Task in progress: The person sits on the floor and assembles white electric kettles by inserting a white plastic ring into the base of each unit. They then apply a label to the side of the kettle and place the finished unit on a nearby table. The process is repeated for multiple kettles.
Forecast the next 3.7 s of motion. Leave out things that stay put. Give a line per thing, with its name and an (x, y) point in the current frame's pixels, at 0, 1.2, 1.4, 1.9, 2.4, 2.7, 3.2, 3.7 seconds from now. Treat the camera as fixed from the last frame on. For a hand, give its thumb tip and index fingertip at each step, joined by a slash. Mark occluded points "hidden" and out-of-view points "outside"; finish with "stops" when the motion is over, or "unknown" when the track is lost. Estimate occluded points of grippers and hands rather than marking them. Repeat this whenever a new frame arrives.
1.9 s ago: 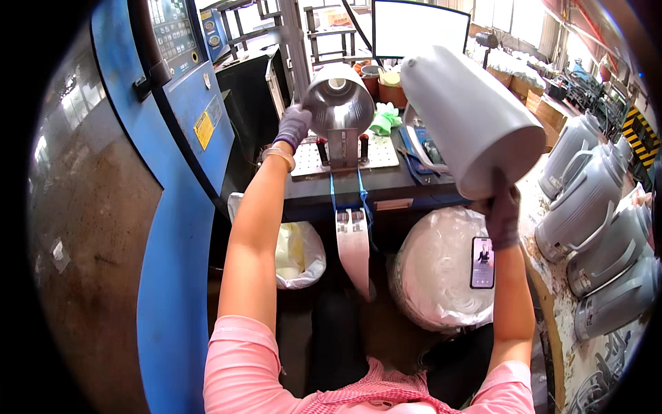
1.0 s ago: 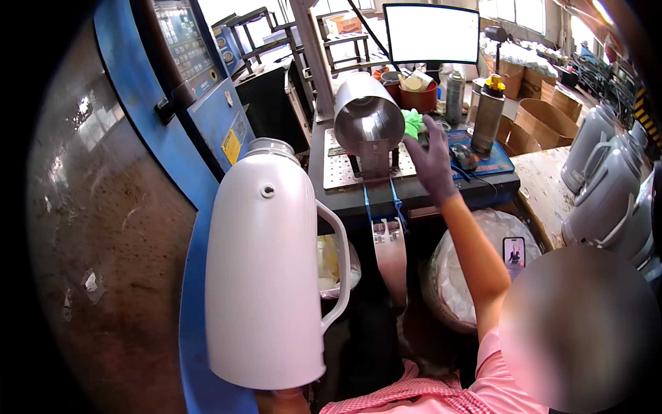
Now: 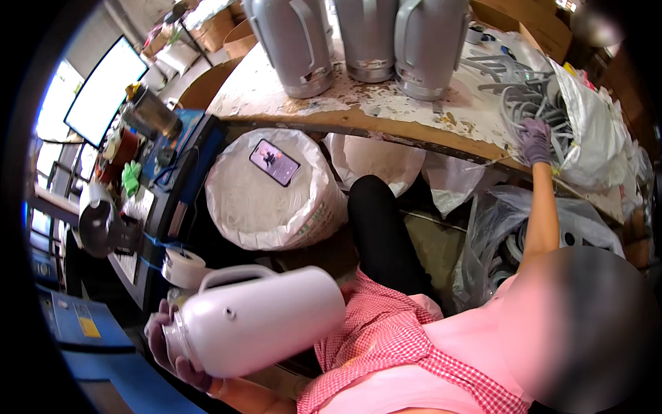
white kettle body: (259, 321) (291, 342) (298, 343) (343, 333) (336, 324) (311, 281) (255, 268) (246, 247)
white U-shaped carry handle: (528, 116) (258, 243) (244, 273) (280, 255) (273, 250) (306, 361) (221, 363) (216, 350)
left hand: (180, 364)/(158, 320) (311, 368)/(279, 364) (333, 372)/(297, 372) (290, 325)/(305, 307) (285, 316)/(297, 302) (316, 333)/(259, 302) (216, 344)/(207, 328) (229, 320)/(203, 319)
right hand: (520, 130)/(520, 119) (296, 221)/(296, 241) (273, 257)/(281, 273) (338, 225)/(342, 254) (341, 217)/(325, 252) (329, 375)/(303, 350) (492, 303)/(499, 293) (515, 270)/(517, 266)

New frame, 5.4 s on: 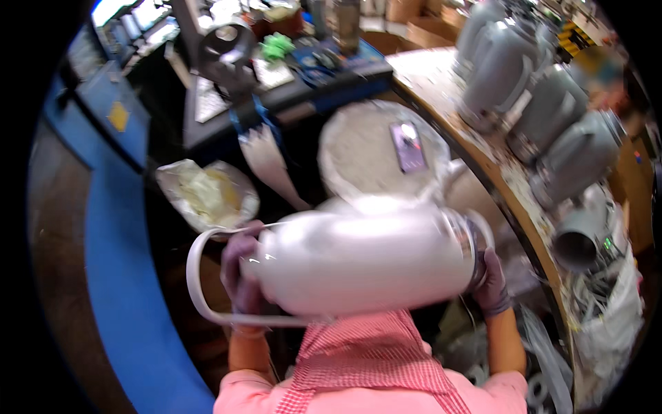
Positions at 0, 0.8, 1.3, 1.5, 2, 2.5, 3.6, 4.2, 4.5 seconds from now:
white kettle body: (357, 261) (397, 318) (490, 231) (573, 198) (564, 127) stops
white kettle body: (225, 52) (225, 52) (225, 52) (225, 52) (225, 52) (225, 52) (225, 52) (226, 43) (128, 86)
white kettle body with carry handle: (584, 230) (584, 230) (584, 230) (584, 230) (584, 230) (570, 203) (342, 189) (329, 18) (254, 18)
white U-shaped carry handle: (197, 274) (190, 242) (409, 287) (512, 227) (560, 153) (567, 137) stops
round kettle base with chrome band: (465, 252) (454, 323) (412, 324) (490, 235) (532, 163) (536, 153) stops
left hand: (248, 264)/(252, 240) (279, 309)/(272, 243) (381, 275)/(381, 220) (401, 310)/(423, 246) (337, 251)/(325, 206) (340, 245)/(341, 206) (280, 212)/(301, 187) (199, 58)/(199, 63) (149, 134)/(151, 124)
right hand: (488, 256)/(464, 253) (426, 283)/(424, 268) (554, 282)/(526, 259) (587, 277)/(580, 245) (562, 155)/(560, 154) (598, 231)/(579, 222) (414, 236)/(430, 200) (389, 43)/(389, 48) (289, 14)/(287, 17)

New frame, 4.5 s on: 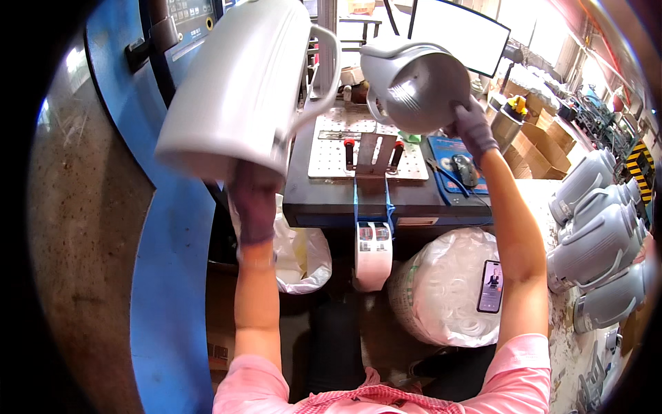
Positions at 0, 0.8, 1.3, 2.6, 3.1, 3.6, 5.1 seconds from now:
white kettle body: (240, 88) (255, 262) (381, 360) outside outside outside (430, 383)
white kettle body with carry handle: (416, 85) (371, 102) stops
white U-shaped carry handle: hidden hidden hidden outside (478, 347) (453, 364) (313, 355)
left hand: (246, 163)/(250, 148) (262, 337)/(239, 316) (281, 338)/(291, 265) outside outside outside/(417, 393) (355, 362)/(352, 332)
right hand: (454, 104)/(448, 103) (407, 175)/(418, 131) (410, 378)/(398, 308) outside/(491, 402) (493, 369)/(481, 375) (482, 390)/(463, 402) outside

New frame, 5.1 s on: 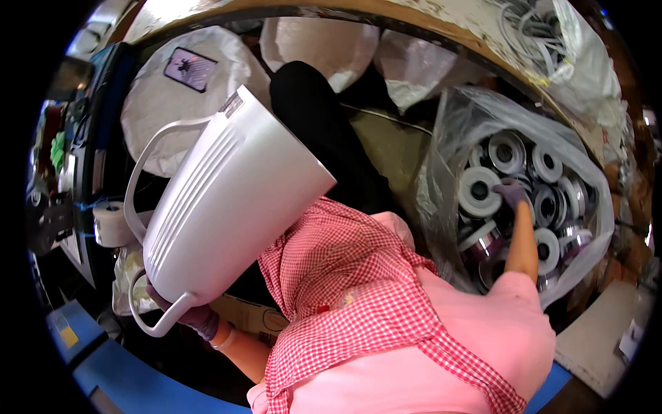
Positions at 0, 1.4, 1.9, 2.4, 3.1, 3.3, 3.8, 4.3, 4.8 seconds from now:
white kettle body: (230, 197) (263, 217) (277, 201) (255, 182) (210, 174) (209, 199) (235, 249) (336, 4) outside
white U-shaped carry handle: (150, 326) (152, 298) (176, 285) (147, 272) (116, 275) (137, 382) (139, 336) (283, 145) outside
round kettle base with chrome band: (509, 195) (388, 124) (345, 120) (335, 94) (273, 66) (275, 86) (289, 127) (304, 171) outside
left hand: (174, 281)/(149, 275) (178, 275)/(183, 254) (227, 251)/(218, 234) (200, 238)/(202, 215) (158, 252)/(151, 234) (178, 309)/(149, 298) (137, 382)/(100, 342) (305, 246)/(228, 180) (165, 292)/(149, 277)
right hand: (494, 188)/(500, 182) (408, 145)/(385, 115) (425, 163)/(366, 40) (370, 156)/(380, 106) (347, 154)/(289, 56) (286, 82)/(295, 86) (283, 262)/(277, 221) outside outside

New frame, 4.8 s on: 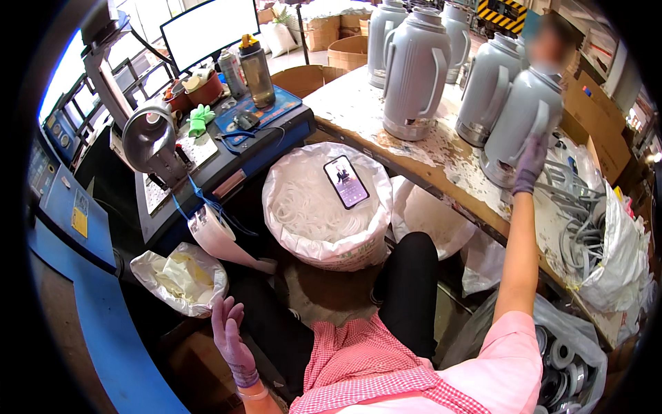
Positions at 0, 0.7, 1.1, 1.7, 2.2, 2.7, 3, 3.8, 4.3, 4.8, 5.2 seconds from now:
white kettle body: (523, 124) (518, 70) (518, 70) (518, 70) (518, 70) (518, 70) (518, 70) (518, 70) (518, 70) (518, 70) hidden
white kettle body with carry handle: (150, 137) (150, 136) (117, 112) (402, 301) (443, 297) (415, 235) (460, 242) (567, 151) (537, 119) (532, 93) (532, 93)
left hand: (232, 319)/(220, 296) (139, 154)/(118, 160) (138, 171)/(130, 166) (252, 326)/(270, 284) (326, 332)/(334, 299) (313, 287)/(339, 275) (337, 275)/(360, 261) (371, 291)/(359, 215) (256, 281)/(259, 268) (208, 289)/(214, 282) (230, 409)/outside
right hand: (536, 134)/(539, 130) (413, 225)/(411, 204) (347, 266)/(333, 253) (446, 276)/(438, 258) (465, 250)/(503, 220) (442, 320)/(481, 272) (481, 269)/(515, 234) (531, 174)/(582, 161) (503, 154)/(518, 135) (484, 145)/(499, 135) (505, 149)/(513, 137)

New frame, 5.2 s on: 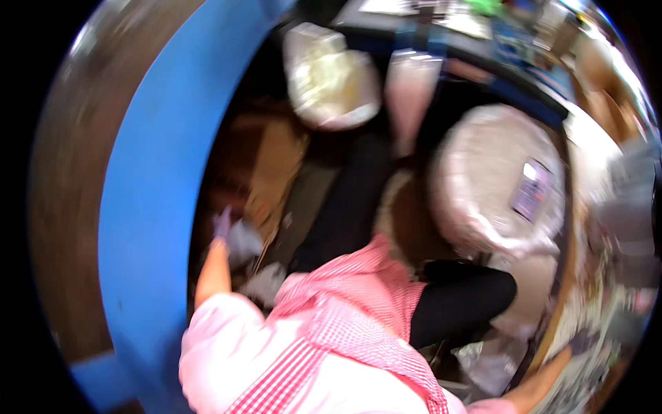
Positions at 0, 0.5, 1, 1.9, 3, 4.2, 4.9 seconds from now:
white kettle body: (242, 243) (240, 247) (268, 173) (416, 305) (403, 252) (415, 209) (407, 194)
white plastic ring: hidden hidden hidden hidden hidden (416, 219) (394, 197)
left hand: (230, 205)/(221, 212) (256, 241)/(236, 240) (228, 202)/(222, 182) (427, 298)/(477, 249) (387, 270)/(435, 206) (418, 242)/(430, 190) (403, 233)/(396, 157)
right hand: (588, 326)/(598, 330) (572, 345)/(584, 346) (353, 239)/(345, 226) (492, 313)/(515, 271) unknown

